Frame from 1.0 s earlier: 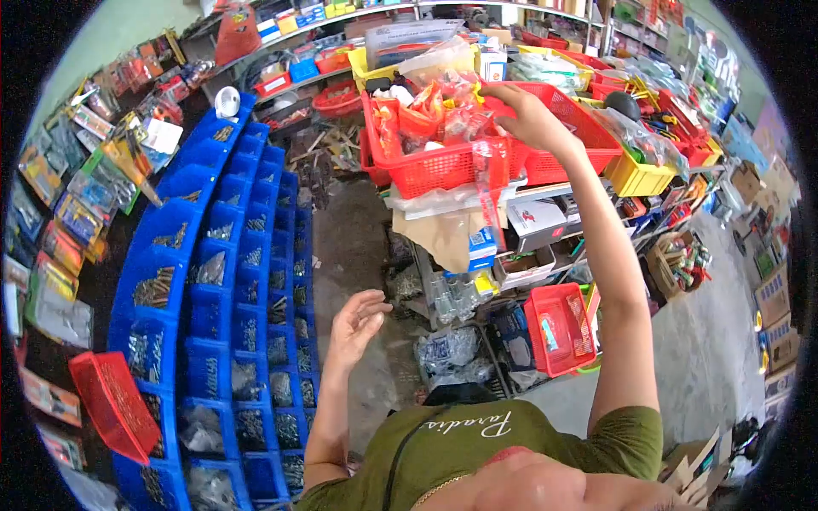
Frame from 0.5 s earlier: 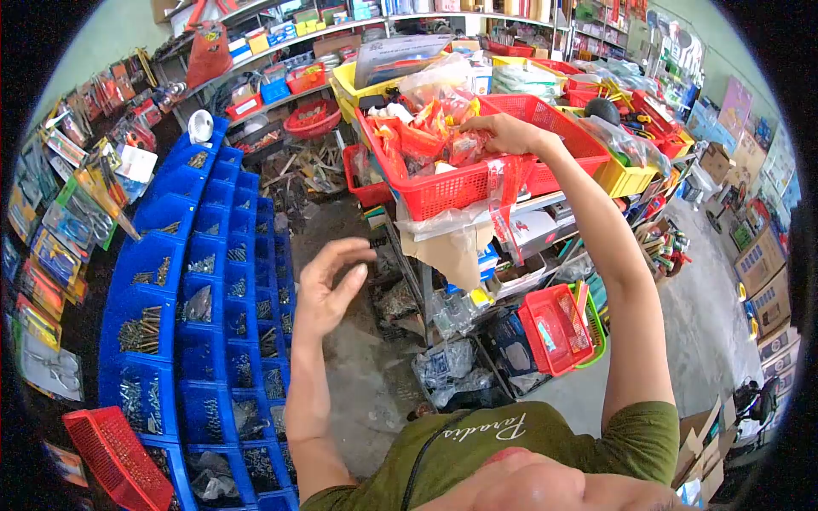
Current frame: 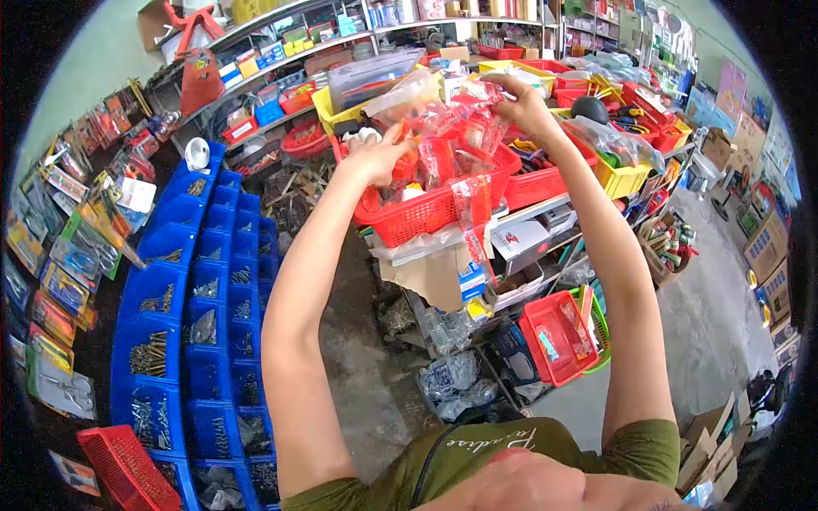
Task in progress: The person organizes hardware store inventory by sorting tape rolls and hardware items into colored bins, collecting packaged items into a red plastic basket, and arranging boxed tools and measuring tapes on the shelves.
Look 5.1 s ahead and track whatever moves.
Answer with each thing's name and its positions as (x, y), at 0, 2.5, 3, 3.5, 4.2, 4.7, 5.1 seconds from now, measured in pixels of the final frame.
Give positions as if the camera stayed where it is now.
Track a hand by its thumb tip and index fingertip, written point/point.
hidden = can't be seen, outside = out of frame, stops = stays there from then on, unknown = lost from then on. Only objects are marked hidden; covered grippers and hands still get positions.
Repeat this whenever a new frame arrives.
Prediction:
strips of red packaged tape rolls: (458, 138) hidden (617, 274) (572, 326) (559, 335) stops
clear packet with yellow label: hidden hidden hidden hidden hidden (452, 128) (425, 122)

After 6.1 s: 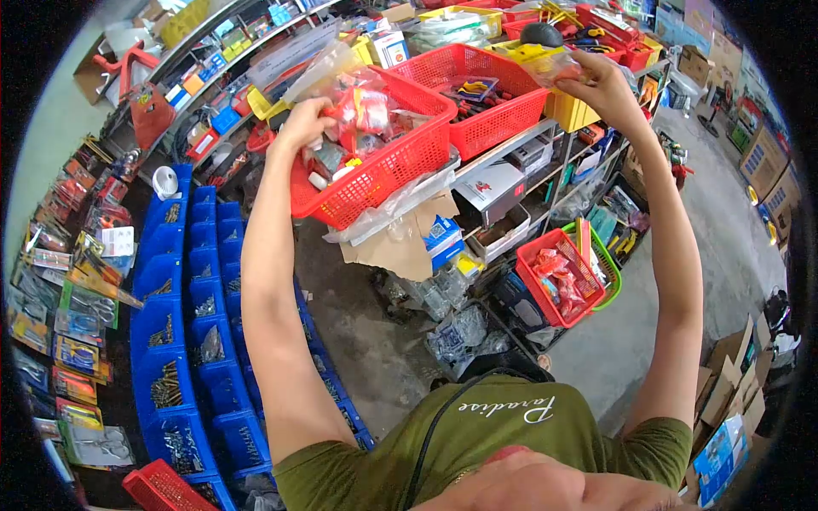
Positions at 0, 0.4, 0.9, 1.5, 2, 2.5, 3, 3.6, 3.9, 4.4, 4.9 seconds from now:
strips of red packaged tape rolls: (560, 276) (560, 276) (560, 276) (560, 276) (558, 275) (598, 297) (664, 185) (476, 17) (457, 50) (449, 64) hidden
clear packet with yellow label: (543, 63) (573, 76) (635, 147) (586, 279) (581, 283) (626, 307) (706, 209) hidden hidden hidden hidden
clear bag of red and white parts: (362, 110) (337, 63) (599, 143) (563, 259) (553, 259) (588, 278) (646, 135) hidden hidden hidden hidden
red plastic basket: (560, 277) (560, 277) (560, 277) (560, 277) (558, 278) (599, 303) (659, 182) (476, 23) (462, 59) (463, 71) (482, 70)
left hand: (332, 124)/(331, 110) (304, 78)/(303, 70) (570, 140)/(572, 133) (559, 259)/(556, 252) (534, 276)/(519, 264) (573, 315)/(571, 309) (624, 197)/(602, 147) (411, 5)/(401, 6) (424, 45)/(388, 25) (436, 77)/(430, 74) (472, 60)/(464, 41)
right hand: (563, 81)/(563, 54) (589, 100)/(589, 79) (637, 161)/(635, 143) (590, 280)/(593, 275) (584, 300)/(584, 304) (630, 340)/(629, 337) (717, 285)/(717, 265) (549, 19)/(554, 23) (507, 52)/(511, 52) (502, 61)/(518, 83) (573, 291)/(573, 296)

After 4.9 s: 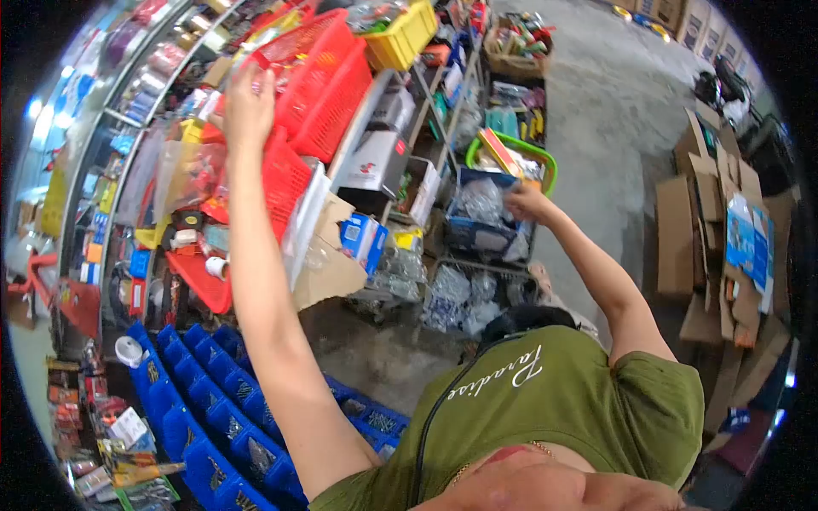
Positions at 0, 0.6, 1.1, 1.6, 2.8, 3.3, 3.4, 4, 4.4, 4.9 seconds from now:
left hand: (268, 76)/(254, 65) (511, 216)/(502, 195) (532, 336)/(527, 339) (555, 237)/(547, 235) (622, 185)/(621, 191) (606, 183)/(604, 188) (595, 180)/(592, 184) (582, 97)/(578, 102) (538, 52)/(530, 55) (524, 32)/(515, 34)
right hand: (504, 198)/(509, 202) (647, 296)/(648, 299) (687, 286)/(687, 285) (645, 163)/(641, 161) (550, 23)/(545, 24) outside outside outside outside outside

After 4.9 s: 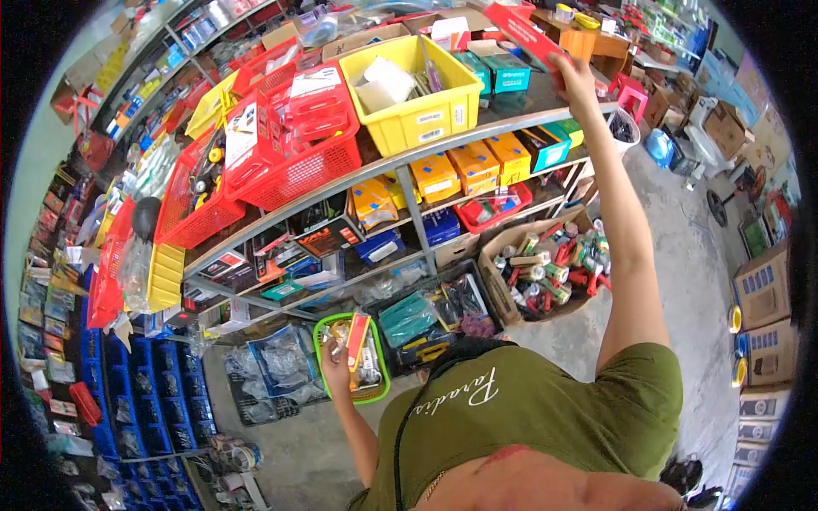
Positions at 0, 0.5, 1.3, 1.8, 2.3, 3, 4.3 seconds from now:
red and white tool box: (527, 36) (543, 80) (534, 63) (566, 72) (594, 91) (570, 83) (541, 73)
left hand: (345, 348)/(334, 338) (413, 319)/(401, 307) (412, 315)/(396, 299) (517, 208)/(506, 169) (540, 104)/(539, 81) (522, 87)/(529, 77) (538, 111)/(527, 90)
right hand: (550, 56)/(553, 61) (547, 84)/(547, 79) (550, 90)/(569, 81) (579, 98)/(597, 94) (609, 123)/(623, 117) (583, 103)/(602, 97) (569, 79)/(572, 58)

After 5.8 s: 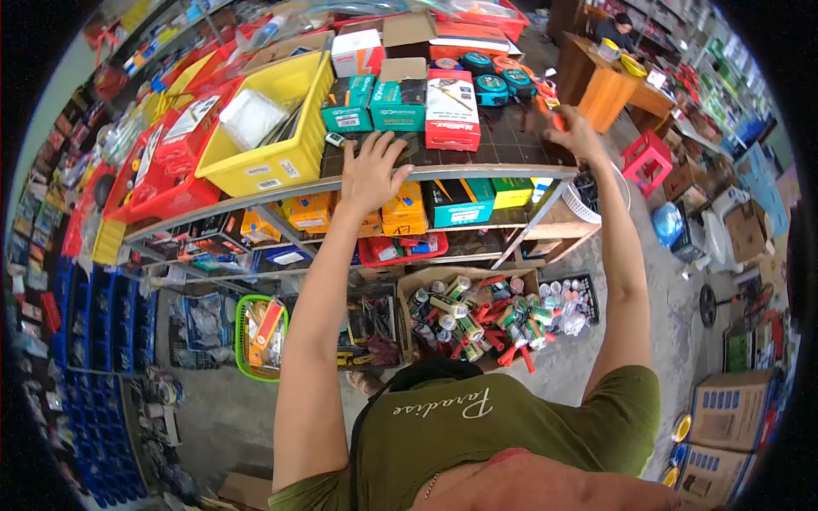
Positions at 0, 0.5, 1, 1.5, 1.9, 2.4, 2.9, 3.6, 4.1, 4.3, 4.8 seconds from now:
red and white tool box: (190, 124) (190, 124) (190, 124) (171, 116) (184, 74) (519, 97) (515, 138) (554, 152) (464, 77) (462, 75) (455, 75)
red and white tool box: hidden hidden (171, 163) (171, 163) (198, 131) (174, 127) (197, 63) (455, 99) (447, 115) stops
left hand: (408, 165)/(399, 140) (406, 169)/(395, 140) (360, 252)/(354, 217) (145, 216)/(132, 204) (191, 134)/(192, 131) (154, 139)/(162, 136) (144, 105)/(163, 94) (442, 102)/(423, 105) (425, 145)/(417, 138) (350, 221)/(348, 202) (235, 359)/(235, 353)
right hand: (546, 133)/(555, 111) (459, 66)/(470, 45) (190, 162)/(170, 128) (172, 136)/(165, 113) (169, 113)/(165, 77) (535, 141)/(557, 104) (523, 190)/(521, 163) (566, 210)/(588, 184) (479, 120)/(470, 87) (459, 125)/(491, 80) (316, 87)/(333, 48)

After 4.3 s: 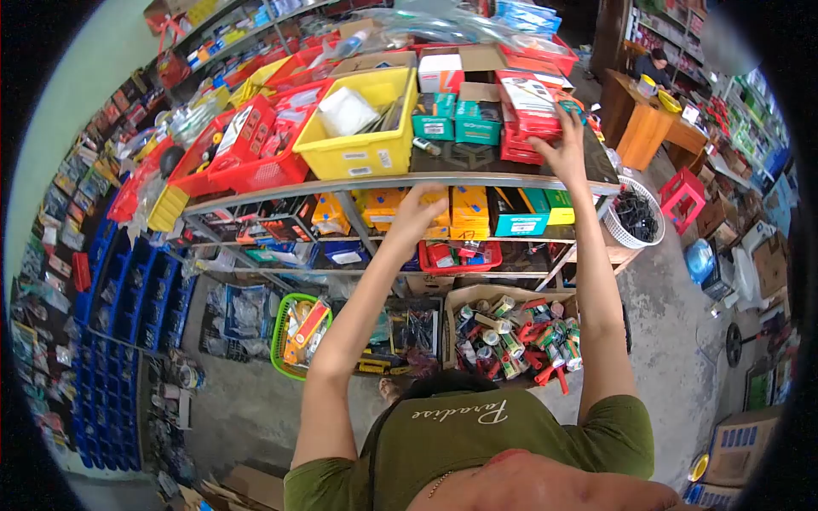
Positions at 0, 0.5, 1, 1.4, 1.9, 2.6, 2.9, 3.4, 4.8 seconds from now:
small teal box: (435, 116) (435, 116) (435, 116) (435, 121) (449, 89) (477, 99) stops
small white packaged item: (427, 146) (427, 146) (427, 146) (427, 146) (427, 146) (427, 146) (447, 135) hidden hidden
left hand: (445, 201)/(441, 188) (289, 336)/(288, 331) (280, 389)/(279, 386) (311, 397)/(310, 394) (321, 387)/(319, 385) (305, 384)/(305, 381) (307, 369)/(306, 367) (448, 132)/(440, 118) (257, 167)/(248, 158)
right hand: (532, 138)/(557, 104) (423, 92)/(438, 63) (432, 129)/(423, 91) (428, 127)/(418, 87) (448, 90)/(431, 50) (428, 136)/(442, 131) (457, 152)/(468, 147) (559, 141)/(576, 139) (237, 144)/(221, 125)

